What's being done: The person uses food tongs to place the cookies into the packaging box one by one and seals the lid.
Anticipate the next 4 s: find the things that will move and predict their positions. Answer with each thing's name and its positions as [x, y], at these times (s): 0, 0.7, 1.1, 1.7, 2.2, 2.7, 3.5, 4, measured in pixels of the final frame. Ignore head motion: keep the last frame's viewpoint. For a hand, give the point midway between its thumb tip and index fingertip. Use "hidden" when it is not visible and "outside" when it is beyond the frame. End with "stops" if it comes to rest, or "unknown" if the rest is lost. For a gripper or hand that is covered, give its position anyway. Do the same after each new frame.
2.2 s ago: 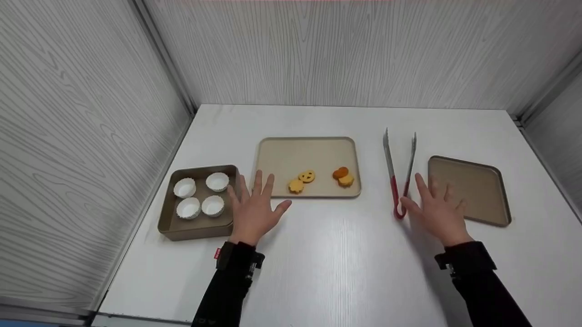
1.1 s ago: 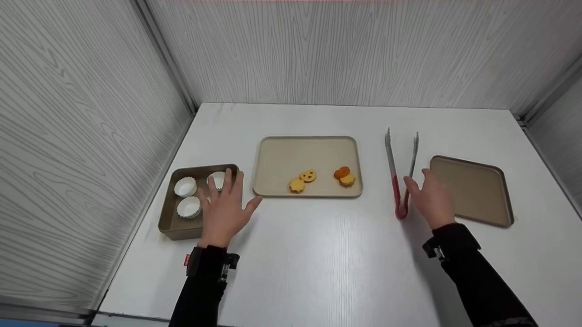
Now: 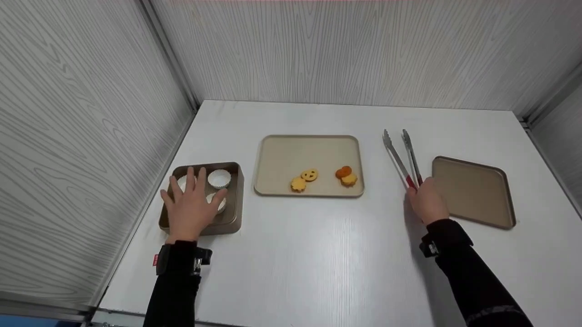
square metal box with paper cups: [203, 199] [203, 199] [201, 199] [202, 202] [230, 204] [277, 218] [310, 230] [322, 237]
metal tongs with red handle: [407, 170] [413, 158] [408, 159] [408, 164] [406, 167] [391, 178] [389, 187] [388, 187]
left hand: [209, 176] [160, 181] [157, 189] [163, 193] [187, 190] [236, 200] [270, 214] [279, 221]
right hand: [412, 185] [419, 180] [415, 182] [415, 184] [415, 187] [408, 195] [410, 203] [413, 198]

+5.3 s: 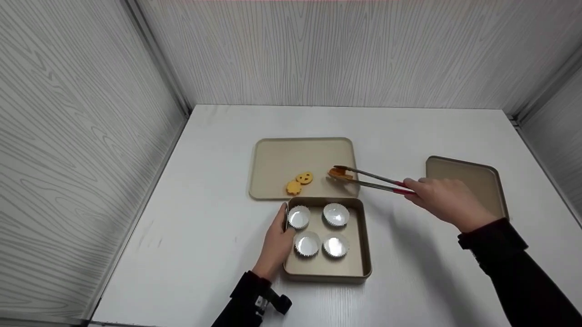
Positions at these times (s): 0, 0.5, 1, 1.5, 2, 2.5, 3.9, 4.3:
metal tongs with red handle: [382, 183] [381, 178] [382, 176] [380, 171] [381, 170] [394, 190] [396, 225] [396, 223]
dark orange chocolate chip cookie: [337, 172] [339, 166] [340, 163] [333, 155] [330, 151] [332, 169] [331, 217] [334, 218]
right hand: [405, 190] [406, 186] [408, 185] [406, 185] [408, 187] [425, 206] [429, 235] [426, 232]

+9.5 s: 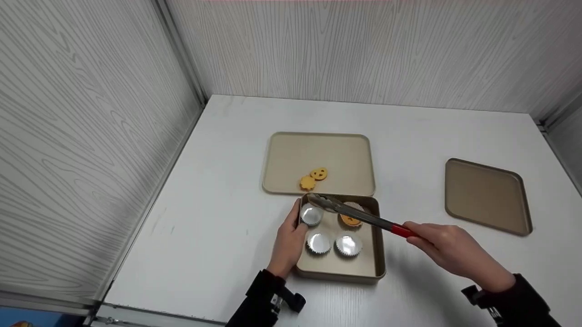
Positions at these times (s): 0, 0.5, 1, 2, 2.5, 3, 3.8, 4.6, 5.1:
metal tongs with red handle: [373, 220] [368, 224] [369, 224] [372, 223] [379, 207] [381, 195] [377, 190] [373, 188] [368, 186]
right hand: [402, 231] [395, 233] [397, 232] [400, 231] [404, 219] [402, 207] [397, 201] [393, 198] [389, 198]

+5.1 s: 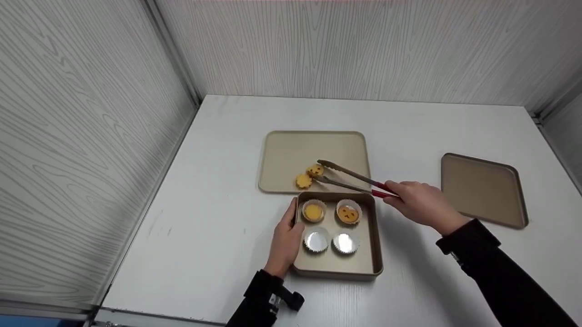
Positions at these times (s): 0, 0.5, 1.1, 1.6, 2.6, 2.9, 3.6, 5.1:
metal tongs with red handle: [364, 183] [364, 183] [367, 183] [372, 181] [391, 198] [394, 203] [399, 215] [405, 244]
yellow chocolate chip cookie: [316, 170] [321, 166] [323, 165] hidden hidden hidden hidden [348, 235]
right hand: [385, 195] [385, 194] [389, 193] [395, 193] [423, 213] [427, 218] [432, 227] [442, 253]

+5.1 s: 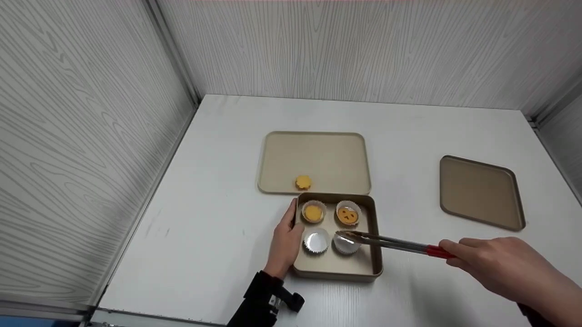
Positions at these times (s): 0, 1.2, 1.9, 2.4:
metal tongs with red handle: [406, 245] [411, 245] [414, 245] [416, 232]
right hand: [442, 255] [444, 252] [452, 252] [454, 240]

